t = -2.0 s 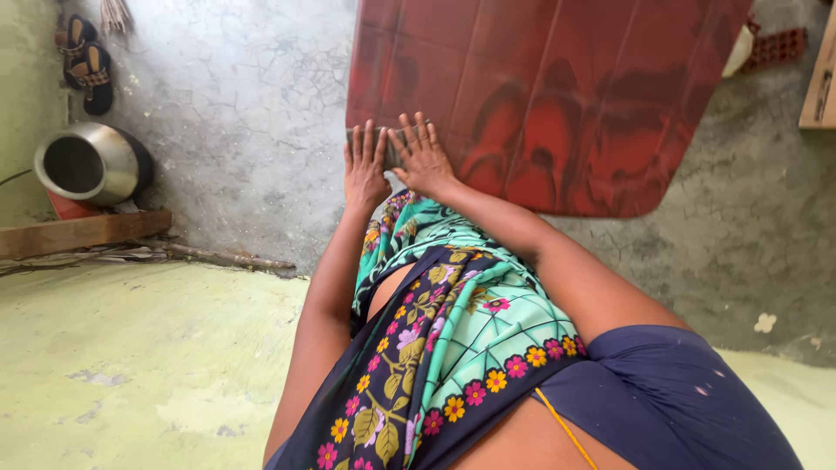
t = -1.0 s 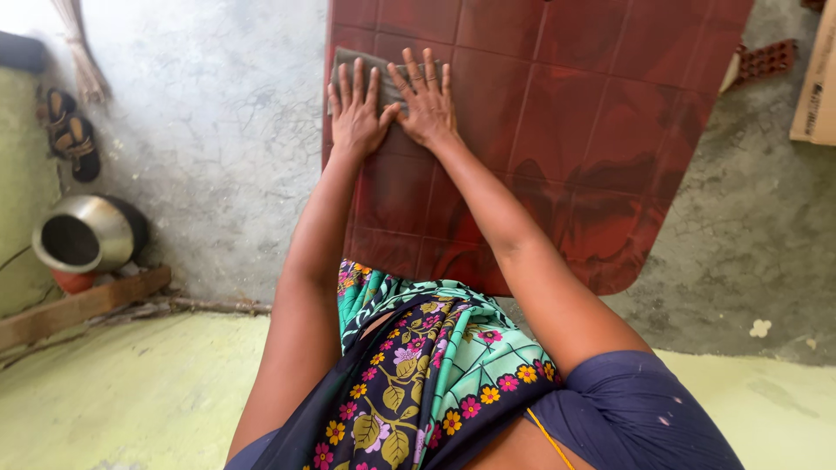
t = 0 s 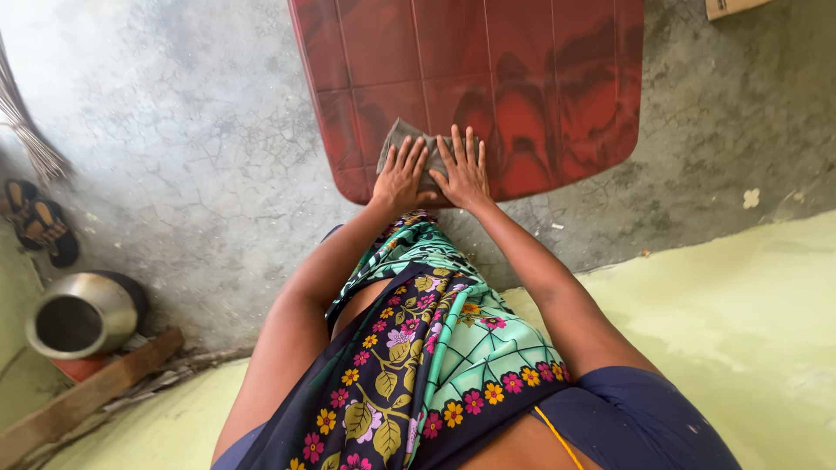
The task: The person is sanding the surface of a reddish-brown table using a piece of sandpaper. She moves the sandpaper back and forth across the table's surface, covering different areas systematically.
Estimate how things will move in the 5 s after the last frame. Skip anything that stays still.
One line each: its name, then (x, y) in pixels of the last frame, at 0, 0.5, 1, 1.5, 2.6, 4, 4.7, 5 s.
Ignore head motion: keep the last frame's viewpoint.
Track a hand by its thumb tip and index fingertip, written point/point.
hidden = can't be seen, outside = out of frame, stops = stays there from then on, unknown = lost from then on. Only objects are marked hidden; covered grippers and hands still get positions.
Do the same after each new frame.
grey folded sandpaper: (428, 157) (378, 191) (361, 143) (335, 21) (353, 105) (418, 42) outside (442, 54)
left hand: (436, 197)/(424, 148) (379, 218)/(367, 184) (362, 164)/(348, 135) (337, 46)/(317, 11) (348, 139)/(328, 105) (423, 65)/(409, 30) outside (453, 91)/(432, 44)
right hand: (432, 173)/(440, 136) (386, 213)/(383, 187) (368, 173)/(363, 141) (342, 54)/(332, 14) (356, 139)/(341, 102) (427, 61)/(425, 25) outside (452, 78)/(442, 43)

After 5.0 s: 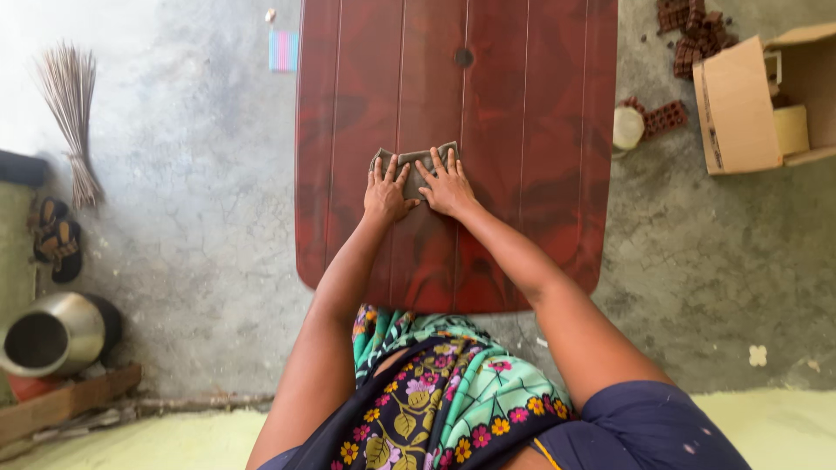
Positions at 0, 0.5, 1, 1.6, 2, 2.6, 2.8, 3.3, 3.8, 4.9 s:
grey folded sandpaper: (414, 170) (422, 297) (450, 295) (464, 187) (470, 108) (469, 76) (474, 105) (466, 224) (499, 302) (537, 86)
left hand: (418, 202)/(406, 161) (430, 337)/(422, 288) (449, 312)/(445, 284) (466, 203)/(458, 176) (473, 123)/(463, 101) (478, 104)/(462, 65) (484, 143)/(462, 96) (476, 270)/(457, 220) (503, 349)/(499, 301) (548, 124)/(528, 79)
right hand: (420, 191)/(417, 161) (434, 310)/(427, 285) (448, 318)/(453, 288) (463, 204)/(468, 174) (470, 124)/(473, 94) (474, 96)/(476, 61) (475, 127)/(475, 93) (470, 245)/(464, 217) (505, 322)/(503, 296) (535, 107)/(536, 80)

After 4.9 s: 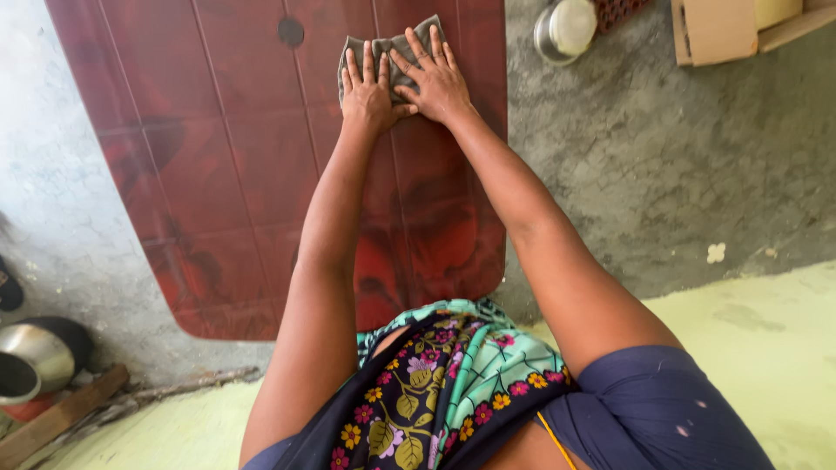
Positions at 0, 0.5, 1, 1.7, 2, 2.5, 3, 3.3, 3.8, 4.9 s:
grey folded sandpaper: (393, 63) (458, 56) (469, 175) (411, 311) (321, 328) (260, 330) (438, 275) (475, 231) (375, 217) (191, 288)
left hand: (416, 112)/(382, 52) (479, 112)/(451, 42) (484, 230)/(474, 164) (418, 352)/(413, 308) (339, 358)/(317, 321) (283, 345)/(249, 320) (439, 319)/(429, 269) (476, 271)/(472, 226) (379, 245)/(362, 208) (198, 300)/(167, 273)
right hand: (396, 92)/(392, 54) (456, 76)/(466, 34) (473, 190)/(482, 157) (411, 334)/(421, 304) (331, 345)/(329, 314) (278, 344)/(260, 319) (445, 278)/(447, 257) (485, 237)/(499, 212) (383, 239)/(392, 203) (220, 310)/(195, 286)

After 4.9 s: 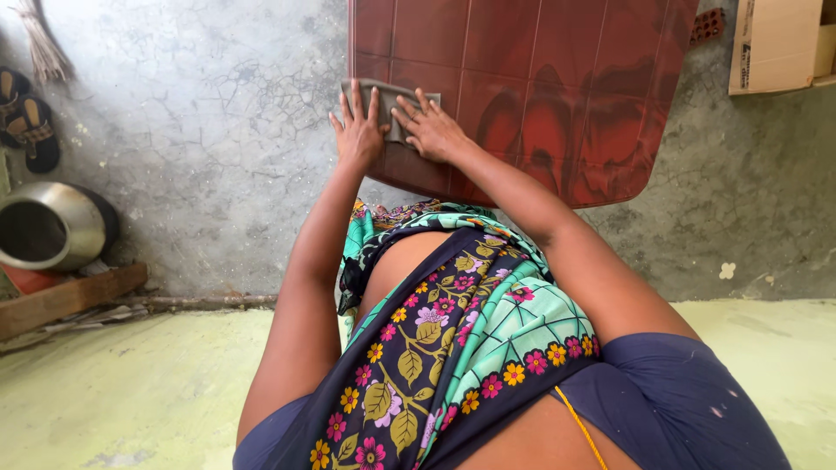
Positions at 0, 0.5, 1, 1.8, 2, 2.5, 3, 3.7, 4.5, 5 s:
grey folded sandpaper: (389, 111) (395, 52) (394, 145) (459, 133) (485, 99) (582, 147) (517, 174) (408, 173) (598, 190) (663, 80)
left hand: (388, 127)/(373, 89) (392, 71)/(380, 24) (387, 170)/(374, 132) (452, 150)/(452, 117) (479, 117)/(479, 80) (568, 179)/(578, 139) (501, 205)/(514, 163) (408, 222)/(403, 181) (574, 212)/(599, 184) (663, 107)/(673, 69)
right hand: (407, 141)/(394, 111) (416, 93)/(412, 58) (397, 174)/(388, 139) (467, 149)/(464, 120) (493, 112)/(491, 81) (582, 158)/(592, 131) (513, 193)/(527, 163) (429, 194)/(411, 172) (601, 197)/(614, 179) (660, 92)/(681, 67)

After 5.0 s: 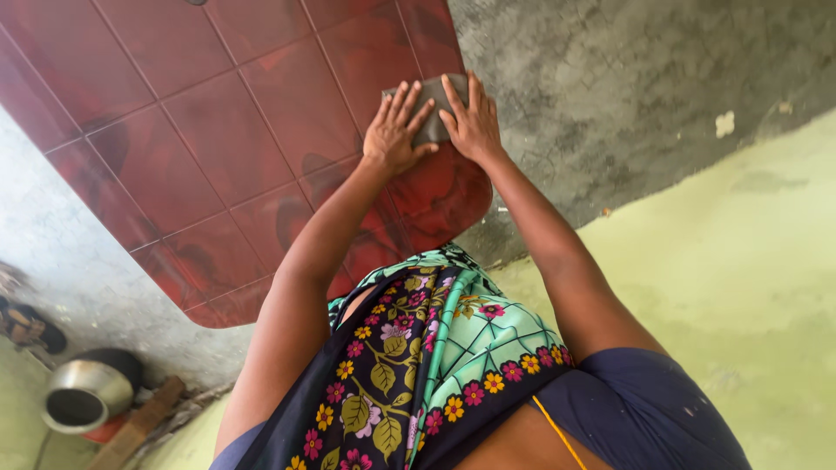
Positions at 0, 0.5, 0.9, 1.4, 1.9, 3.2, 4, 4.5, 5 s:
grey folded sandpaper: (431, 108) (369, 6) (329, 69) (322, 241) (261, 340) (71, 154) (189, 275) (203, 317) (142, 254)
left hand: (438, 148)/(431, 97) (369, 33)/outside (335, 97)/(305, 53) (325, 264)/(303, 232) (269, 357)/(239, 339) (75, 175)/(24, 155) (190, 302)/(181, 258) (193, 333)/(215, 299) (142, 266)/(153, 230)
right hand: (442, 113)/(448, 78) (375, 14)/outside (341, 77)/(326, 38) (334, 245)/(320, 219) (277, 349)/(257, 326) (84, 187)/(49, 157) (195, 301)/(191, 272) (181, 343)/(189, 323) (116, 285)/(127, 256)

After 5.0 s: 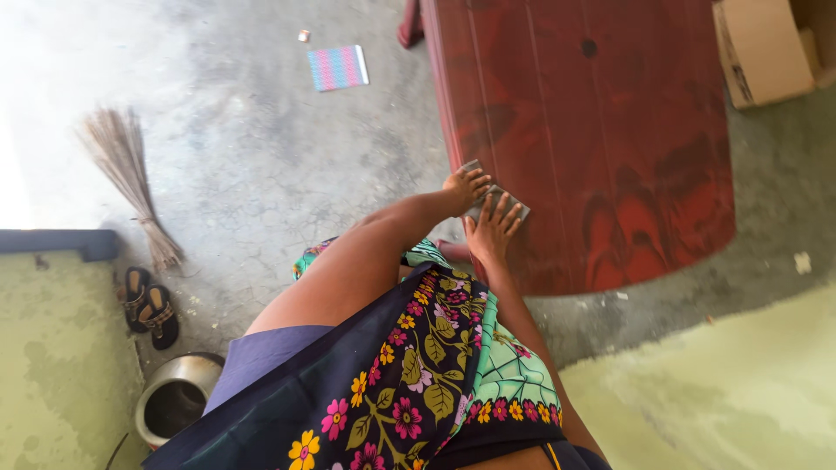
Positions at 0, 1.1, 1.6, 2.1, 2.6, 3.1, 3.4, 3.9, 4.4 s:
grey folded sandpaper: (489, 198) (458, 25) outside outside outside outside outside outside outside
left hand: (463, 215)/(493, 185) (443, 50)/(454, 14) outside outside outside outside outside outside outside
right hand: (465, 217)/(490, 193) (433, 46)/(459, 14) outside outside outside outside outside outside outside

